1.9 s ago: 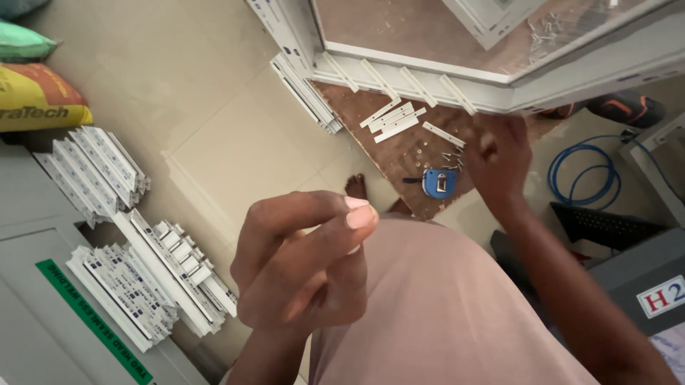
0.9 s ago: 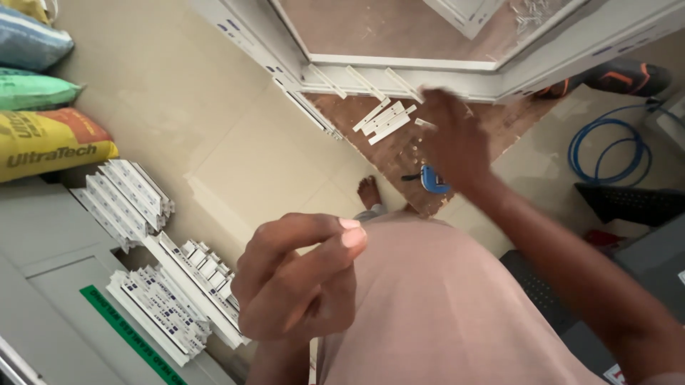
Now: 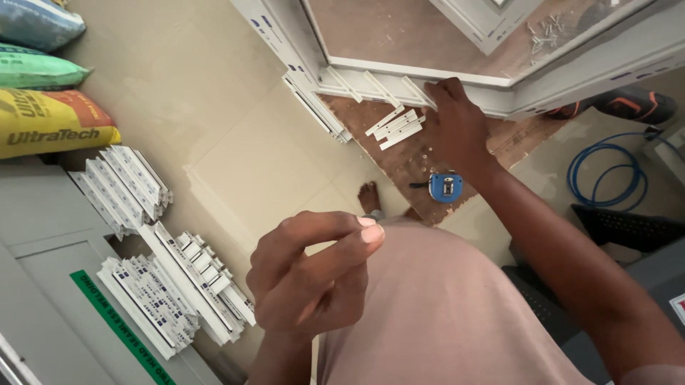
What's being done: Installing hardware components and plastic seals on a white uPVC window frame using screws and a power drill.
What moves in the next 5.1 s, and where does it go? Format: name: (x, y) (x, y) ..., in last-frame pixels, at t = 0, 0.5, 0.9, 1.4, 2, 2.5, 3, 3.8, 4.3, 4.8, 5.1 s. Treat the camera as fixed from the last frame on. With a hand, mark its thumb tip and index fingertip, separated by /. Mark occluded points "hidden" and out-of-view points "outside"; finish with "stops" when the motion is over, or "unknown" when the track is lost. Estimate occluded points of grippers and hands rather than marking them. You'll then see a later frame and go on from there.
left hand: (356, 230)/(367, 232) (348, 225)/(359, 225) (344, 221)/(356, 222) (313, 217)/(320, 214) (310, 205)/(314, 199) (294, 205)/(299, 197) (299, 202)/(300, 195) (459, 254)/(494, 251) unknown
right hand: (428, 112)/(429, 86) (435, 109)/(420, 92) (430, 110)/(416, 91) (393, 99)/(383, 82) (397, 100)/(381, 86) (371, 99)/(355, 82) (355, 151)/(342, 126) (410, 174)/(403, 161) (409, 166)/(405, 155) (405, 171)/(402, 158) (403, 171)/(399, 156)

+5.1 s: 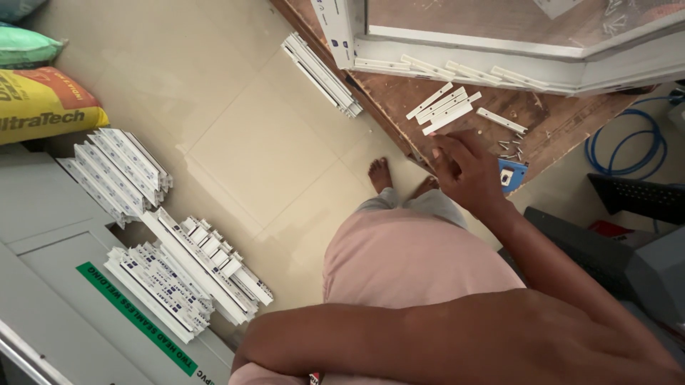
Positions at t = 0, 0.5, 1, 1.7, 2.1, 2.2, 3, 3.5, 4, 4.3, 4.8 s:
left hand: outside/(638, 378) (582, 373)/(642, 363) (568, 373)/(624, 365) (568, 384)/(612, 363) (570, 384)/(614, 361) outside/(614, 364) outside/(609, 366) (572, 380)/(614, 363) (574, 378)/(615, 365) (571, 376)/(615, 362) (578, 380)/(621, 370)

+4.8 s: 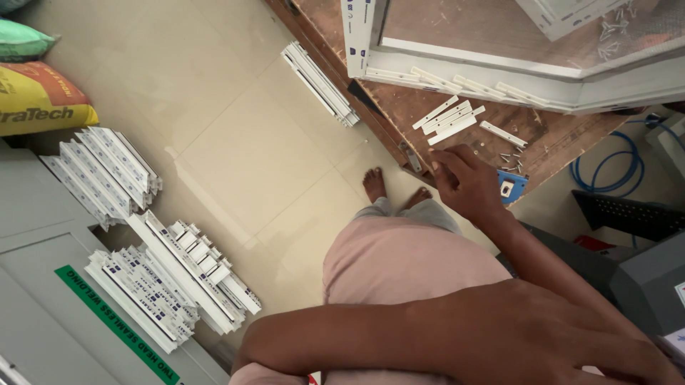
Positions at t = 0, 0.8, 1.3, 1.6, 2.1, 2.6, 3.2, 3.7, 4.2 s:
blue tape measure: (510, 187) (510, 187) (510, 187) (510, 187) (510, 187) (518, 177) (523, 156) (534, 158) (534, 158)
left hand: outside/(624, 379) outside/(623, 376) outside/(624, 379) outside outside outside outside outside outside
right hand: (435, 165)/(432, 155) (436, 164)/(432, 155) (434, 165)/(431, 155) (441, 169)/(439, 157) (520, 177)/(520, 161) (557, 186)/(557, 174) (543, 183)/(536, 160) (585, 180)/(585, 167) (591, 177)/(592, 162)

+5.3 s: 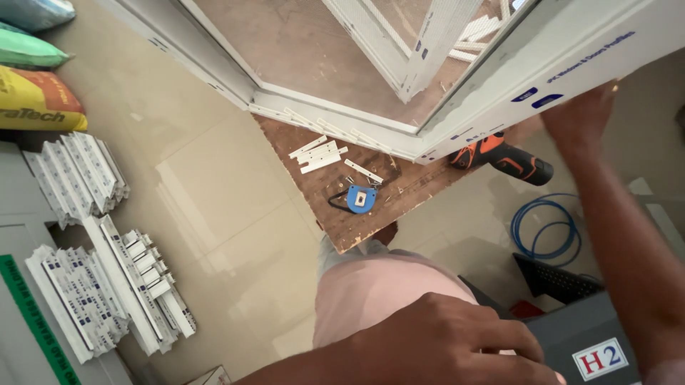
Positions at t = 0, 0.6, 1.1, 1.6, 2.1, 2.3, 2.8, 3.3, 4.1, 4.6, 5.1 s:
white plastic pivot strip: (335, 128) (335, 128) (335, 128) (335, 128) (335, 128) (335, 128) (335, 128) (335, 128) (335, 128) (330, 116) (326, 107)
white plastic pivot strip: (370, 140) (370, 140) (370, 140) (370, 140) (370, 140) (370, 140) (370, 140) (370, 140) (372, 125) (367, 124) (360, 122)
left hand: (504, 384)/(538, 380) (515, 363)/(548, 356) (533, 362)/(563, 355) (531, 363)/(565, 363) unknown
right hand: (549, 90)/(575, 71) (573, 51)/(590, 27) (537, 75)/(556, 59) (531, 101)/(596, 76) (522, 137)/(549, 118) (497, 145)/(517, 126) (418, 187)/(428, 180) (372, 145)/(379, 133) (367, 127)/(374, 117) (330, 119)/(335, 109) (323, 112)/(329, 103)

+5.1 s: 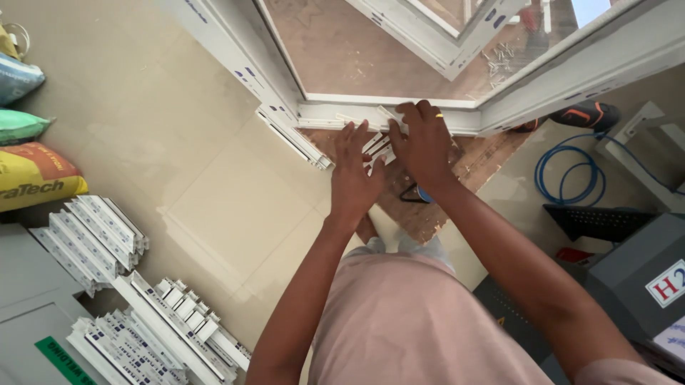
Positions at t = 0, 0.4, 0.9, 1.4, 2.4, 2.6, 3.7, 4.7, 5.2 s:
left hand: (379, 161)/(363, 122) (348, 155)/(323, 121) (341, 156)/(315, 121) (332, 160)/(315, 119) (343, 164)/(333, 132) (348, 164)/(339, 133) (334, 139)/(337, 126) (339, 133)/(338, 125) (362, 136)/(352, 113)
right hand: (392, 124)/(398, 113) (360, 129)/(364, 118) (350, 135)/(346, 117) (336, 130)/(336, 115) (370, 187)/(368, 180) (377, 196)/(374, 190) stops

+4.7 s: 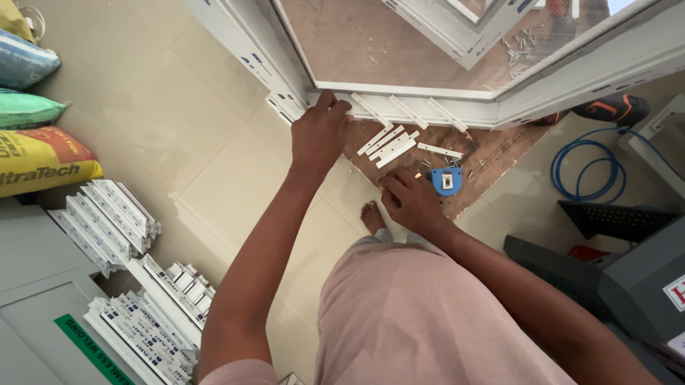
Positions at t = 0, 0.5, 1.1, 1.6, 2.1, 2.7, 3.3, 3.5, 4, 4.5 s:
left hand: (349, 118)/(348, 110) (372, 122)/(363, 98) (379, 125)/(359, 95) (380, 126)/(357, 94) (382, 124)/(358, 98) (381, 120)/(352, 94) (351, 125)/(325, 104) (348, 127)/(320, 106) (354, 132)/(321, 104) (350, 129)/(322, 99)
right hand: (384, 189)/(380, 182) (383, 188)/(379, 181) (383, 188)/(379, 182) (383, 189)/(379, 182) (383, 188)/(379, 182) (386, 184)/(385, 173) (373, 119)/(377, 107) (371, 112)/(377, 105) stops

